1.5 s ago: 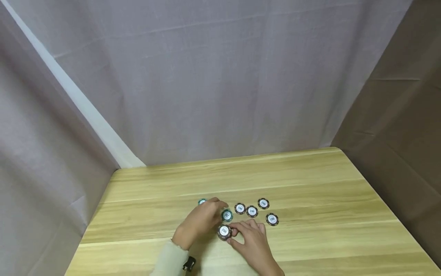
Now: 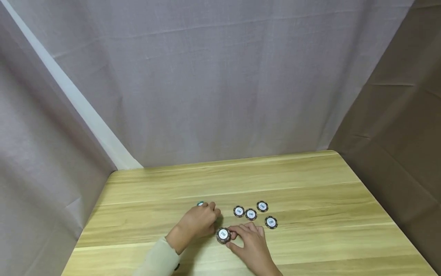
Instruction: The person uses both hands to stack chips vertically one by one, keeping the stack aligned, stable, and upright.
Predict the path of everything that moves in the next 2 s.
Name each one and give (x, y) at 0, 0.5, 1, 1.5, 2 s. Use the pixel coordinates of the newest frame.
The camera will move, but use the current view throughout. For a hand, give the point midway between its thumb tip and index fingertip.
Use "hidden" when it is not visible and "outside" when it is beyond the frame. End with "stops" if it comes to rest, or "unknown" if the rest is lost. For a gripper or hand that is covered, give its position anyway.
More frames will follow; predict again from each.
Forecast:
green poker chip: (222, 224) (225, 232) (228, 236) (224, 231) (223, 234)
left hand: (222, 221) (230, 231) (233, 235) (236, 226) (241, 209)

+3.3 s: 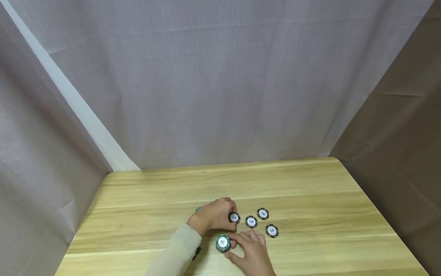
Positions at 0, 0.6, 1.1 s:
black poker chip: (234, 218) (229, 217) (225, 227)
left hand: (240, 219) (239, 221) (234, 230)

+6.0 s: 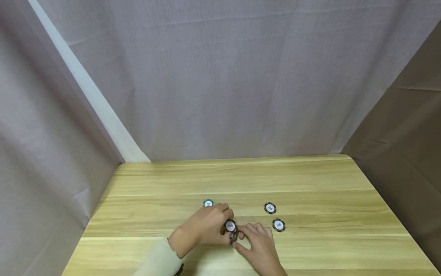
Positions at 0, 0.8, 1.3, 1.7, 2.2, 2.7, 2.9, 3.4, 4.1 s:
left hand: (237, 228) (240, 234) (238, 233) (241, 235) (240, 234) (240, 234) (233, 229) (216, 206) (218, 206)

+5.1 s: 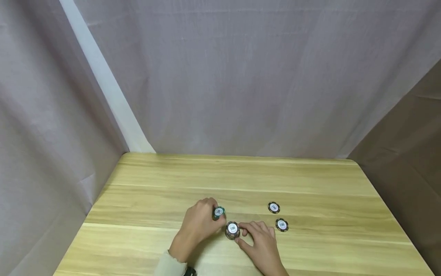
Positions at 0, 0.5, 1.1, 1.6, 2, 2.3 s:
green poker chip: (218, 212) (230, 224) stops
left hand: (226, 213) (238, 224) (241, 228) (240, 226) (240, 231) (240, 232)

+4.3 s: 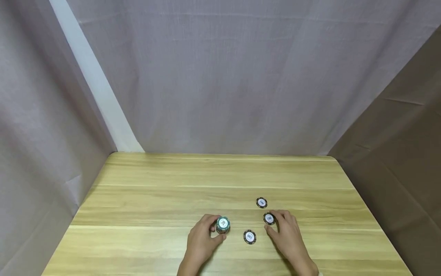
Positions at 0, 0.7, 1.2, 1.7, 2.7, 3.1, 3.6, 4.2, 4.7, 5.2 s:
black poker chip: (269, 219) (269, 220) (263, 217) (238, 216) (223, 222) stops
black poker chip: (262, 202) (262, 202) (262, 202) (262, 202) (262, 202) (261, 202) (260, 202) (261, 202) (261, 208) (249, 211)
right hand: (275, 218) (275, 219) (268, 214) (242, 216) (229, 218) (249, 202) (266, 201) (268, 201) (266, 208) (254, 210)

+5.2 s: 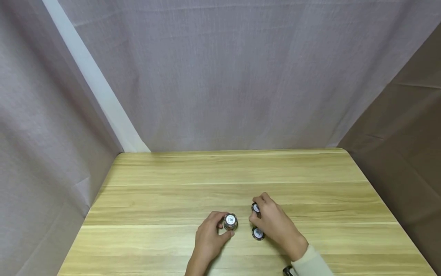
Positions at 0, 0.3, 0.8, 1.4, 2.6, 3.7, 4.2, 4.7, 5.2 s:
black poker chip: (256, 208) (242, 214) (229, 219) stops
black poker chip: (258, 233) hidden hidden hidden (257, 233) (252, 223) (249, 222) (240, 219) (232, 219)
right hand: (261, 206) (247, 212) (235, 215) (239, 216) (264, 234) (258, 223) (255, 221) (245, 218) (238, 218)

